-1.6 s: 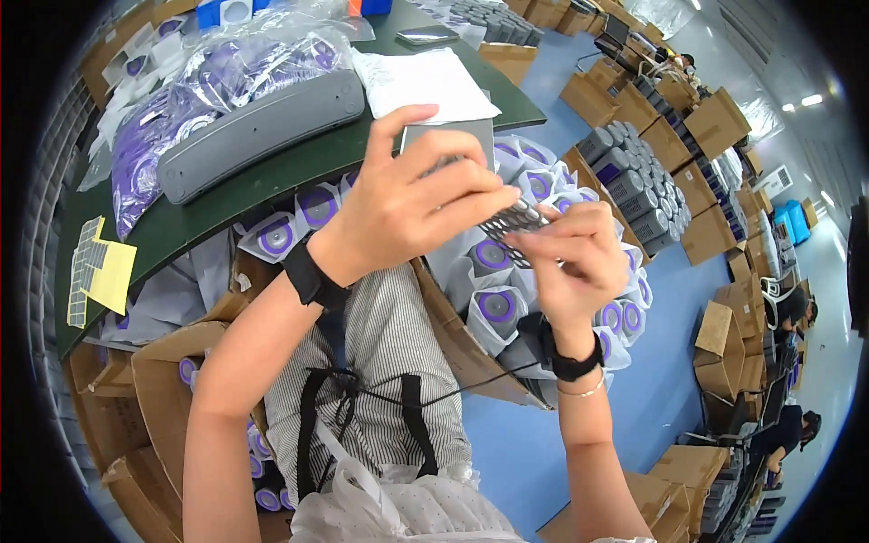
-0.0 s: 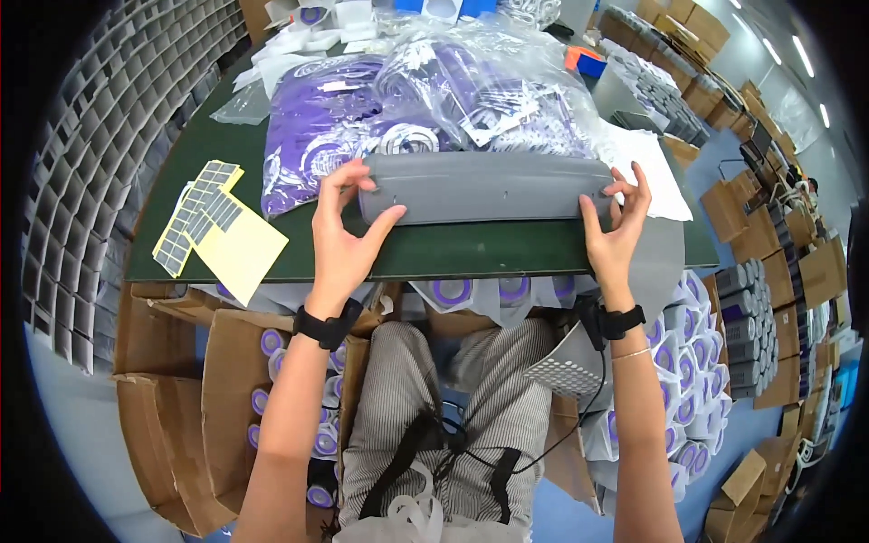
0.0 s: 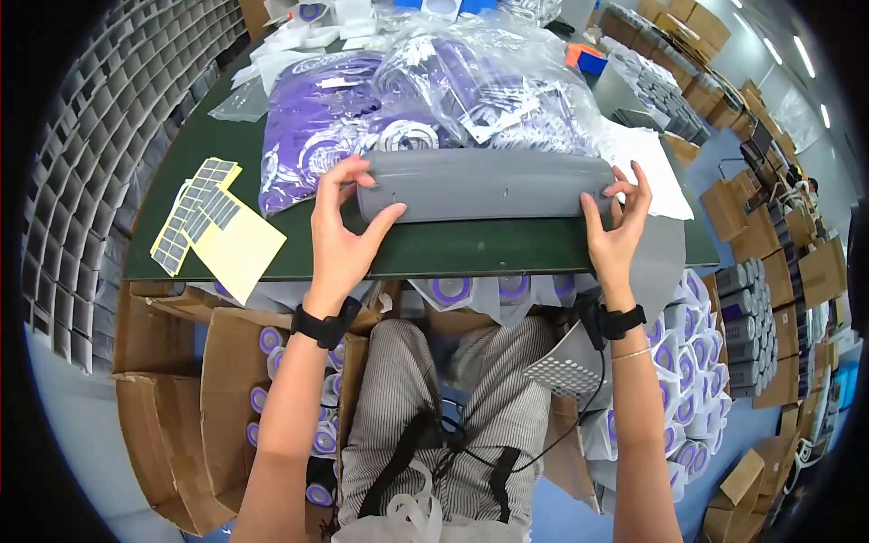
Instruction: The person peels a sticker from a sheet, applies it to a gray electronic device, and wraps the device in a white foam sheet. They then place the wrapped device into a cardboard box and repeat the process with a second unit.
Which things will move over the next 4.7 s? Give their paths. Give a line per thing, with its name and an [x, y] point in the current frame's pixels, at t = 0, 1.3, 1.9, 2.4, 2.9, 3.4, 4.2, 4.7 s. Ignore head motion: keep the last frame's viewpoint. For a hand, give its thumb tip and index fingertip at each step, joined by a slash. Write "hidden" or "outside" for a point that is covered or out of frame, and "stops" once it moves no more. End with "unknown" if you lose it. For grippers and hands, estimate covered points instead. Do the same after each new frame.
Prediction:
gray and purple cylindrical device: [486, 185] [526, 197] [528, 196] [512, 194] [501, 196] [507, 197] [499, 195] [503, 201]
left hand: [398, 208]/[366, 167] [387, 206]/[347, 179] [374, 199]/[356, 169] [379, 197]/[343, 156] [359, 187]/[325, 160] [365, 193]/[349, 155] [372, 201]/[353, 161] [360, 184]/[301, 134]
right hand: [583, 199]/[633, 162] [585, 193]/[620, 168] [600, 186]/[631, 172] [601, 187]/[625, 170] [603, 180]/[624, 165] stops

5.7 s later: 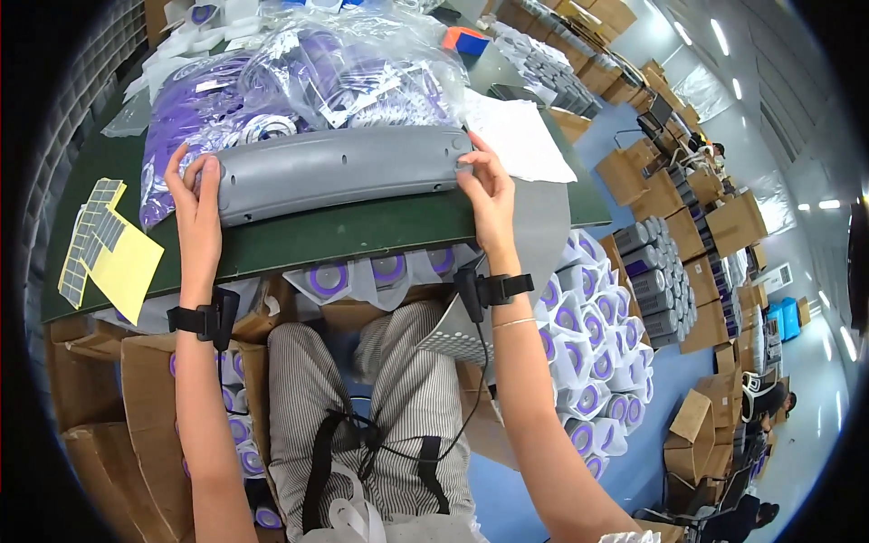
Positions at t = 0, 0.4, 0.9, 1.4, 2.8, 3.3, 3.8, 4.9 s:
left hand: [209, 160]/[189, 145] [210, 154]/[194, 146] [208, 155]/[202, 150] [208, 156]/[207, 148] [240, 227]/[229, 224] [241, 223]/[221, 206] [240, 219]/[208, 184] [226, 213]/[207, 192]
right hand: [460, 176]/[461, 163] [443, 175]/[459, 153] [446, 166]/[465, 140] [457, 148]/[452, 137] [465, 157]/[456, 136] [464, 157]/[456, 136] [466, 157]/[458, 138] [450, 161]/[450, 137]

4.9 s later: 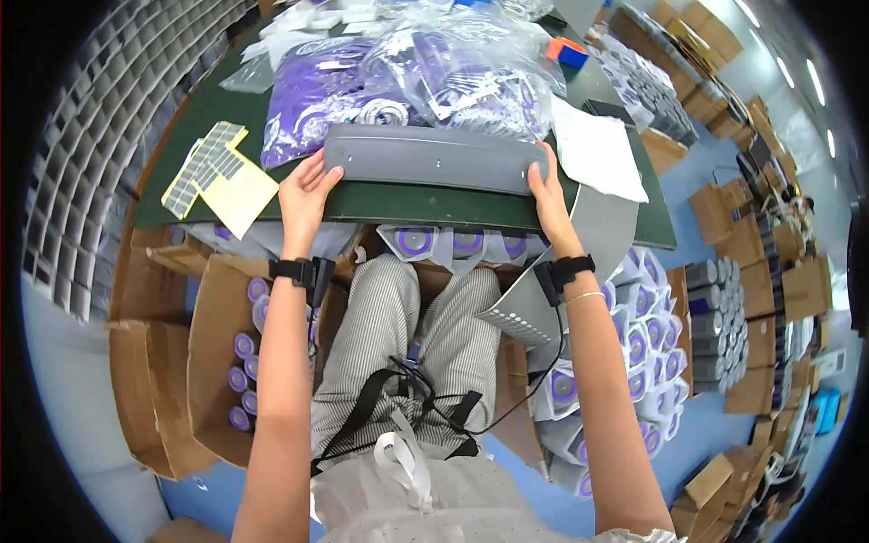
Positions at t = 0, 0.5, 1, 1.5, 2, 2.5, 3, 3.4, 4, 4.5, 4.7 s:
partly used yellow sticker sheet: [236, 187] [236, 187] [236, 187] [236, 187] [236, 187] [236, 187] [236, 187] [236, 187] [256, 230] [289, 239] [339, 319]
left hand: [339, 169]/[324, 150] [346, 167]/[336, 150] [259, 169]/[283, 174] [225, 275]/[267, 253] [238, 202]/[272, 224] [256, 166]/[286, 196] [284, 167]/[299, 214] [200, 203]/[214, 203] [260, 211]/[239, 185] [297, 256]/[279, 238] [348, 306]/[323, 254]
right hand: [533, 163]/[539, 142] [533, 163]/[546, 140] [600, 191]/[585, 180] [648, 221]/[608, 237] [634, 172]/[607, 204] [649, 168]/[618, 201] [700, 187]/[678, 226] [485, 314]/[504, 296] [424, 302]/[443, 275] [314, 276]/[299, 244] [350, 286]/[339, 255]

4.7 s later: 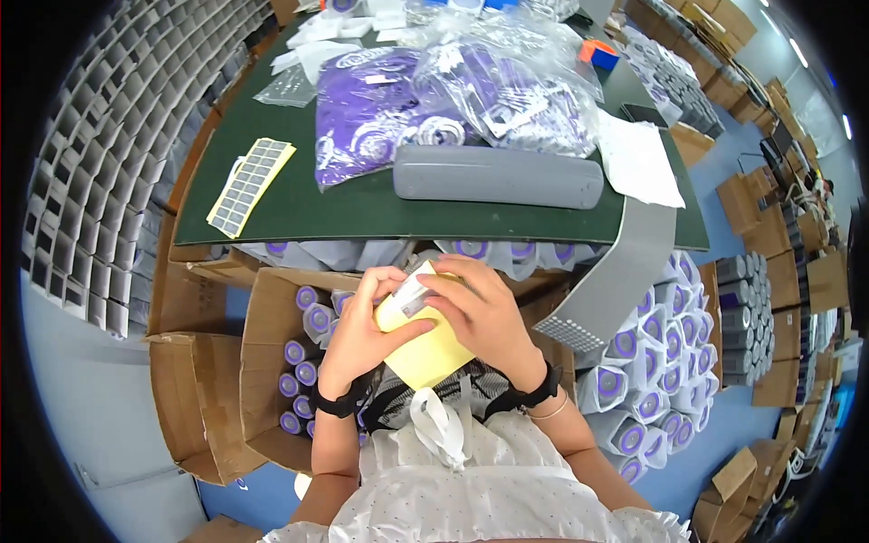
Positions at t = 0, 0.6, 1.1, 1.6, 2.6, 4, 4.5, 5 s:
gray and purple cylindrical device: [500, 175] [500, 175] [500, 175] [500, 175] [500, 175] [504, 197] [497, 193] [498, 214]
partly used yellow sticker sheet: [424, 337] [458, 341] [460, 350] [455, 353] [300, 168] [319, 202] stops
small silver label sticker: hidden hidden [455, 308] [453, 313] hidden hidden [631, 198] [533, 186]
left hand: [429, 323]/[402, 276] [448, 322]/[438, 263] [454, 325]/[452, 286] [446, 303]/[452, 293] [240, 179]/[239, 178] [434, 196]/[395, 164] [416, 181]/[385, 164] [427, 218]/[400, 176]
right hand: [431, 305]/[423, 279] [469, 319]/[473, 292] [471, 321]/[473, 296] [468, 317]/[472, 305] [536, 247]/[556, 203] [589, 223]/[640, 201] [581, 222]/[628, 195] [541, 208]/[550, 184]

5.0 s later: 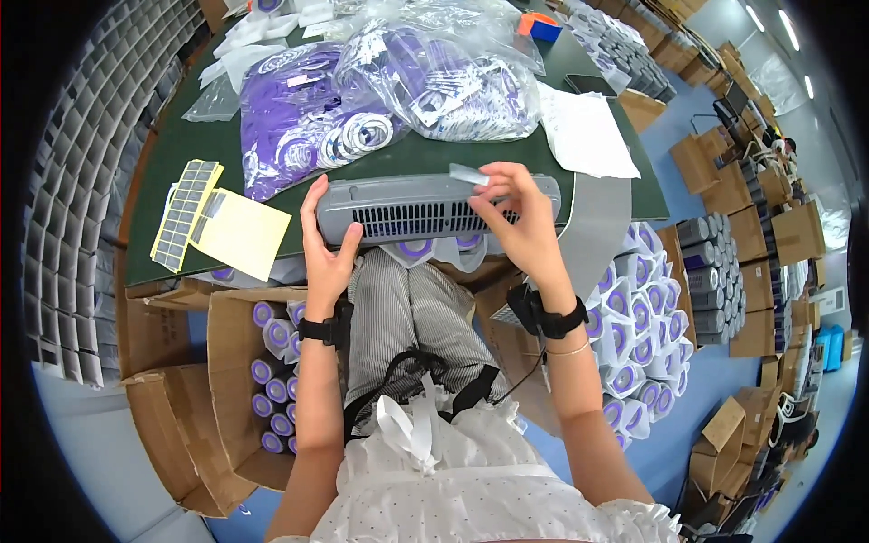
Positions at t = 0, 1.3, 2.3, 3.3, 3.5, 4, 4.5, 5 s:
gray and purple cylindrical device: [434, 208] [435, 208] [435, 208] [451, 203] [434, 203] [415, 82] [428, 76] [424, 81]
small silver label sticker: [468, 175] [446, 181] [442, 183] [439, 187] [423, 187] hidden hidden hidden
white foam wrapping sleeve: [585, 133] [585, 133] [585, 133] [585, 133] [581, 129] [581, 124] outside outside
left hand: [359, 223]/[325, 182] [359, 223]/[326, 181] [359, 222]/[323, 181] [446, 230]/[401, 169] [363, 244]/[320, 171] [414, 50]/outside outside unknown
right hand: [479, 198]/[487, 171] [467, 173]/[465, 171] [464, 176]/[463, 172] [587, 185]/[588, 180] [594, 162]/[596, 170] [601, 146]/[597, 153] [718, 55]/[689, 26] outside

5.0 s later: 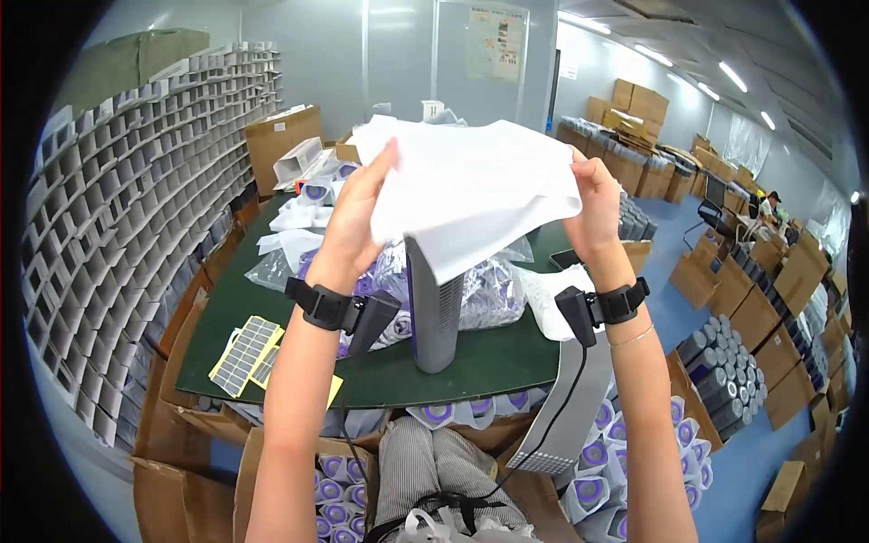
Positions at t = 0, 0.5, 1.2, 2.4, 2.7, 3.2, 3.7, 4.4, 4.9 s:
white foam wrapping sleeve: [468, 187] [446, 143] [437, 173] [447, 159] [455, 184] [430, 191] [438, 184] [432, 200] [437, 220]
left hand: [379, 136]/[416, 136] [413, 110]/[389, 124] [423, 149]/[409, 148] [401, 228]/[380, 207] [400, 192]/[401, 211] [418, 163]/[423, 178] [400, 170]/[419, 184] [387, 193]/[405, 195] [422, 266]/[404, 242]
right hand: [576, 163]/[548, 152] [464, 103]/[479, 100] [441, 138]/[442, 142] [496, 112]/[479, 107] [537, 98]/[539, 100] [429, 184]/[441, 180] [467, 154]/[457, 161] [453, 206]/[465, 204] [456, 255]/[472, 244]

